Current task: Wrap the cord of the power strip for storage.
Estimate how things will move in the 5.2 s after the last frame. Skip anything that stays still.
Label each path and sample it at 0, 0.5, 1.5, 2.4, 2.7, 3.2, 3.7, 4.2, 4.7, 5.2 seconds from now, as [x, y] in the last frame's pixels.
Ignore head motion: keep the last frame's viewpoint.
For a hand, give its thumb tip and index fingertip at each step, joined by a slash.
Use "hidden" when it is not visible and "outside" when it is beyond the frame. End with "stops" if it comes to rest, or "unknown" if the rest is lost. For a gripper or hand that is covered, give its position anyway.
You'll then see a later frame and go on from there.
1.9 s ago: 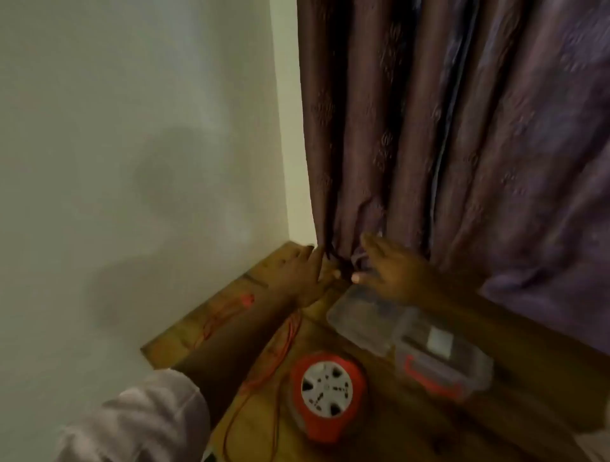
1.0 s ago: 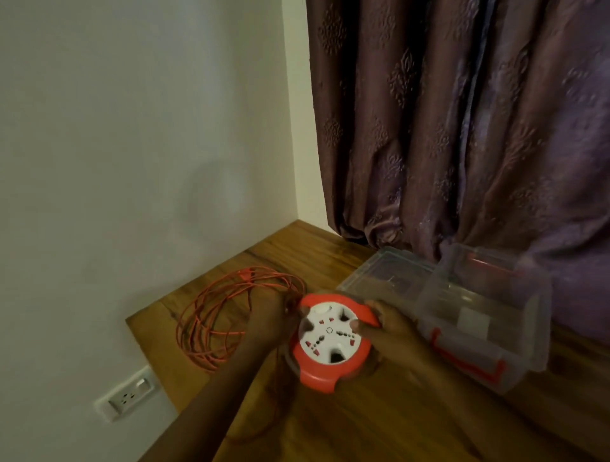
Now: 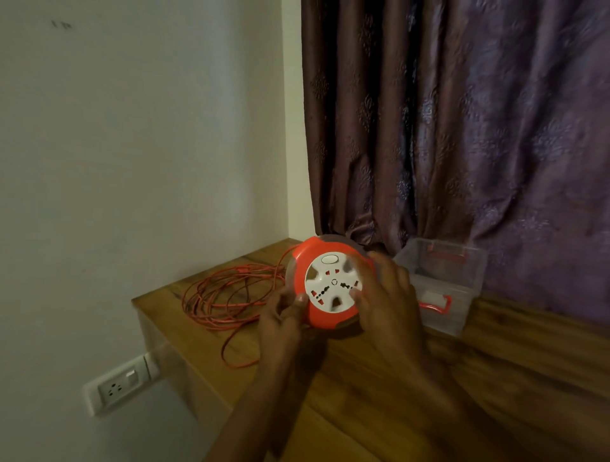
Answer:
round orange and white power strip reel with cord: [334, 282] [336, 287] [346, 288] [346, 272] [343, 272] [334, 271] [335, 268] [330, 264] [328, 264] [335, 268]
left hand: [302, 293]/[299, 284] [314, 302]/[306, 290] [322, 300]/[314, 286] [322, 285]/[315, 273] [319, 286]/[313, 275] [309, 284]/[302, 273] [310, 281]/[303, 269] [309, 280]/[301, 267] [308, 278]/[298, 266] [312, 281]/[304, 267]
right hand: [348, 291]/[351, 250] [325, 303]/[333, 261] [336, 291]/[356, 267] [336, 287]/[347, 257] [336, 280]/[352, 256] [332, 305]/[320, 267] [333, 279]/[340, 249] [321, 284]/[337, 245] [327, 285]/[327, 248] [326, 280]/[343, 249]

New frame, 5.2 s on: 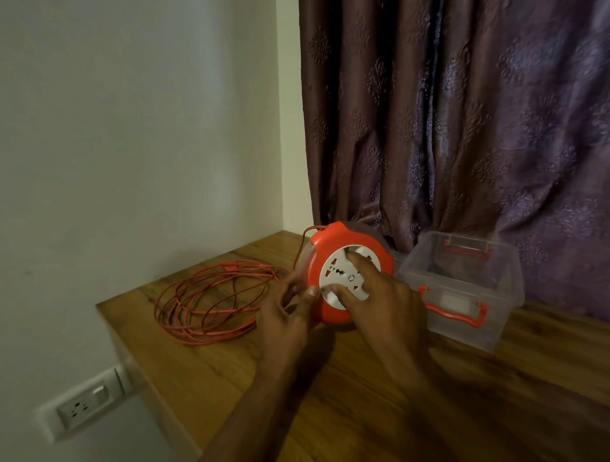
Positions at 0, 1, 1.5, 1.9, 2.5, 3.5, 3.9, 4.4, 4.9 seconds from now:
right hand: [330, 285]/[351, 246] [344, 268]/[360, 249] [336, 299]/[328, 253] [340, 278]/[352, 242] [338, 276]/[354, 242] [335, 285]/[339, 244] [334, 281]/[342, 242] [338, 277]/[353, 246] [333, 299]/[318, 258]

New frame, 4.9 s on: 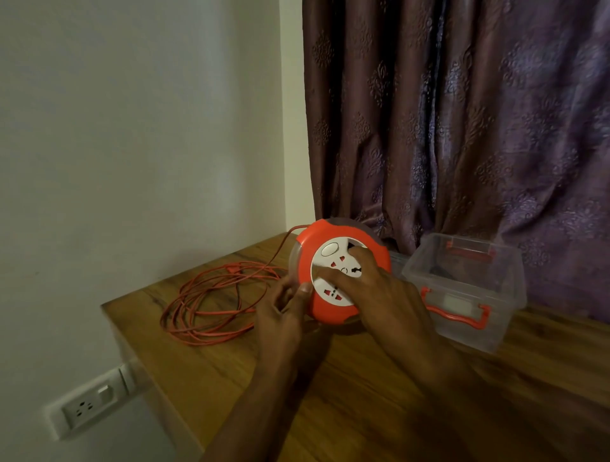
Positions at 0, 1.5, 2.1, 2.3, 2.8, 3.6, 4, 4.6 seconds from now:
right hand: [336, 300]/[320, 259] [340, 279]/[352, 248] [338, 308]/[318, 268] [339, 313]/[321, 270] [348, 274]/[352, 247] [333, 291]/[344, 247] [343, 289]/[341, 247] [336, 297]/[334, 254]

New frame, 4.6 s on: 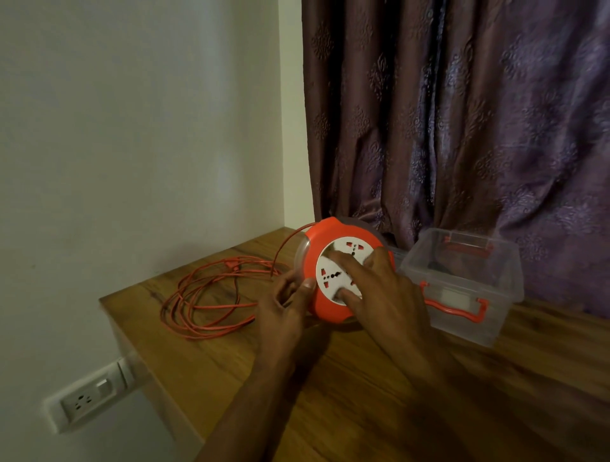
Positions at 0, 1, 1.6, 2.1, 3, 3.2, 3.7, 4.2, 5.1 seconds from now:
round orange and white power strip reel with cord: [346, 270] [344, 268] [333, 265] [340, 268] stops
left hand: [311, 278]/[307, 268] [306, 277]/[300, 264] [297, 275]/[293, 263] [302, 276]/[299, 264] stops
right hand: [335, 291]/[333, 248] [335, 288]/[329, 244] [343, 289]/[329, 255] [336, 304]/[318, 259] [340, 270]/[345, 234] [327, 277]/[344, 230] [331, 272]/[354, 246] [337, 287]/[326, 243] [337, 295]/[317, 253]

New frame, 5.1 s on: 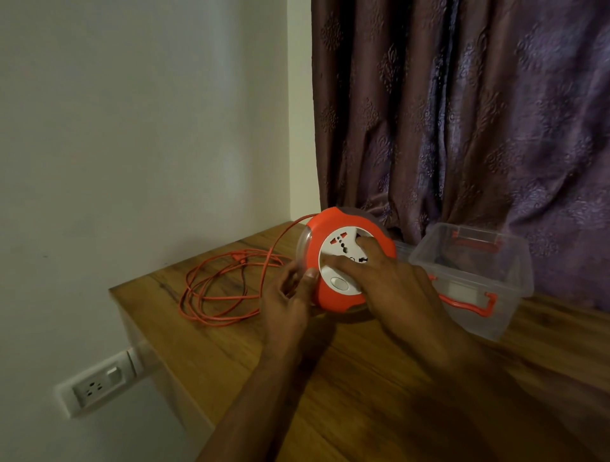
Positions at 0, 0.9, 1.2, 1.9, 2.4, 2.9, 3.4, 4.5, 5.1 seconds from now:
right hand: [345, 287]/[326, 245] [346, 284]/[328, 242] [343, 290]/[331, 243] [351, 258]/[359, 230] [344, 296]/[322, 250] [346, 265]/[352, 231] [344, 292]/[323, 252] [342, 286]/[329, 244] [344, 288]/[332, 242]

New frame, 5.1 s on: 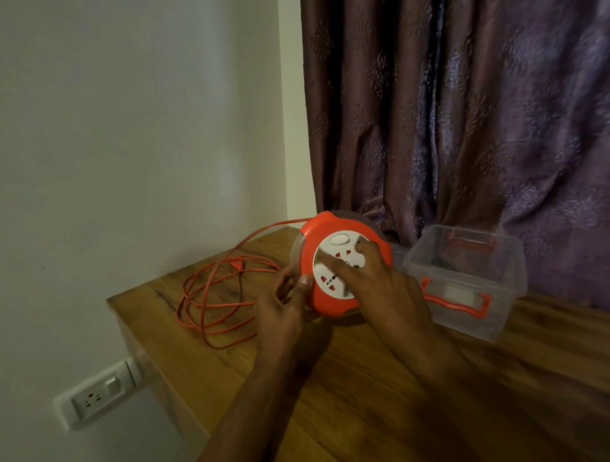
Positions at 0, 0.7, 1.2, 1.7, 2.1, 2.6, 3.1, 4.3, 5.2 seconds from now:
round orange and white power strip reel with cord: [343, 264] [351, 249] [356, 231] [336, 239] [339, 242] [346, 244] [345, 241] [343, 241] [338, 241]
left hand: [308, 273]/[301, 261] [319, 263]/[314, 254] [325, 238]/[318, 222] [308, 246]/[302, 238] [309, 249]/[306, 241] [315, 250]/[310, 239] [312, 249]/[306, 238] [311, 248]/[306, 234] [307, 247]/[299, 236]
right hand: [339, 293]/[325, 247] [335, 264]/[354, 221] [337, 240]/[360, 204] [336, 264]/[324, 230] [334, 272]/[321, 231] [339, 246]/[349, 217] [330, 249]/[348, 210] [331, 256]/[336, 216] [339, 273]/[317, 234]

